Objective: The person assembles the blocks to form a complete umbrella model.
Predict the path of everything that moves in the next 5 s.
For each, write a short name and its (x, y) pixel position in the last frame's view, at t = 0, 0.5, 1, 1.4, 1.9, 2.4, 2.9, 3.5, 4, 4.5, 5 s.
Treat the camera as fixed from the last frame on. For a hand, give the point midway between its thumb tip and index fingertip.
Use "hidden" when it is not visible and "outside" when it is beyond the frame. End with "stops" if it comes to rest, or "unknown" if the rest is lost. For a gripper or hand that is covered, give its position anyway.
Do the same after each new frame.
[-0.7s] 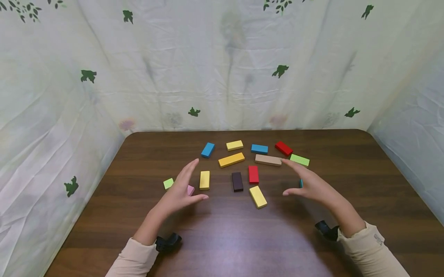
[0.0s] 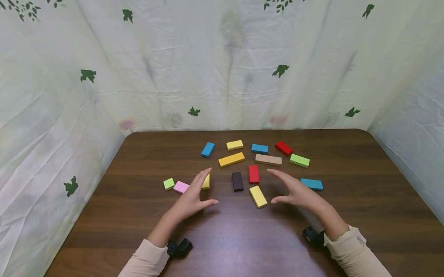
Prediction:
dark purple block: (237, 182) (237, 182) (237, 182) (237, 182) (237, 182) (238, 181) (240, 185) (241, 186) (243, 187) stops
yellow block: (258, 196) (258, 196) (258, 196) (258, 196) (258, 197) (257, 199) (256, 204) (255, 206) (253, 208) (251, 209) (249, 209)
left hand: (209, 185) (214, 187) (220, 190) (223, 187) (227, 181) (230, 180) (232, 182) (233, 182) (234, 184) (236, 186) (237, 186)
right hand: (263, 186) (257, 190) (254, 194) (253, 196) (253, 195) (252, 198) (249, 203) (249, 204) (248, 206) (246, 208) (245, 209)

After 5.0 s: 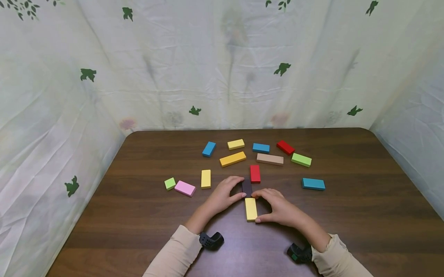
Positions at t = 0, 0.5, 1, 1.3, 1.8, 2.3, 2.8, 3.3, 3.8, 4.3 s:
left hand: (238, 186) (239, 186) (239, 187) (240, 191) (240, 192) (243, 194) unknown

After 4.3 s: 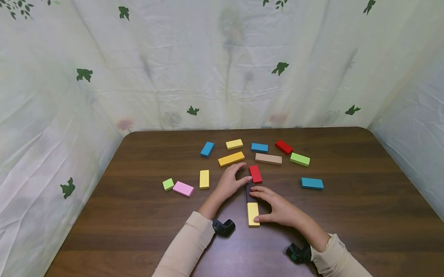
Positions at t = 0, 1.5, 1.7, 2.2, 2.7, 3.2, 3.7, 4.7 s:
left hand: (242, 171) (243, 170) (242, 169) (242, 170) (241, 171) (241, 171) (241, 171) (222, 159)

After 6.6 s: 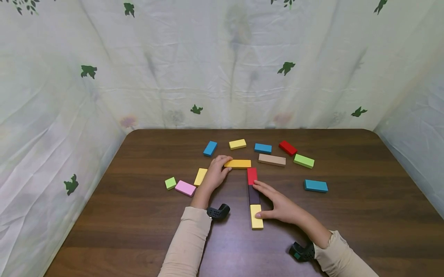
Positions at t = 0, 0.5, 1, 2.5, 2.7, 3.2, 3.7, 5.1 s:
left hand: (226, 163) (226, 164) (227, 162) (241, 174) stops

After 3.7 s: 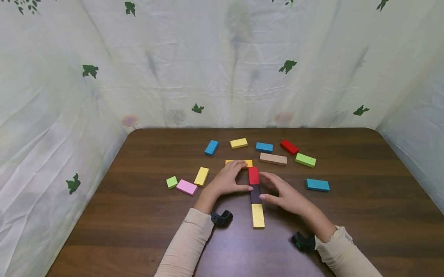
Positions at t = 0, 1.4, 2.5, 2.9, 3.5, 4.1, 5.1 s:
right hand: (253, 183) (268, 157) (269, 160) (267, 161) stops

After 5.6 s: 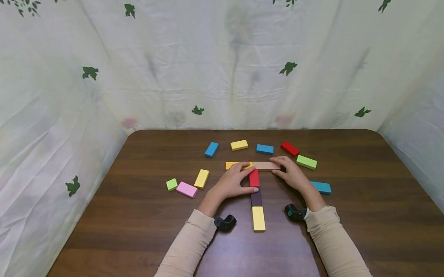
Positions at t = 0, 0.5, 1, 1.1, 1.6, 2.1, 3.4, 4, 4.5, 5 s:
lime green rectangular block: (307, 162) (307, 162) (307, 162) (307, 162) (306, 162) (301, 165) (294, 166) (287, 162) stops
right hand: (264, 165) (273, 157) (290, 154) (293, 155) (298, 158) (296, 160) (287, 164) (281, 161) (278, 162) (277, 162)

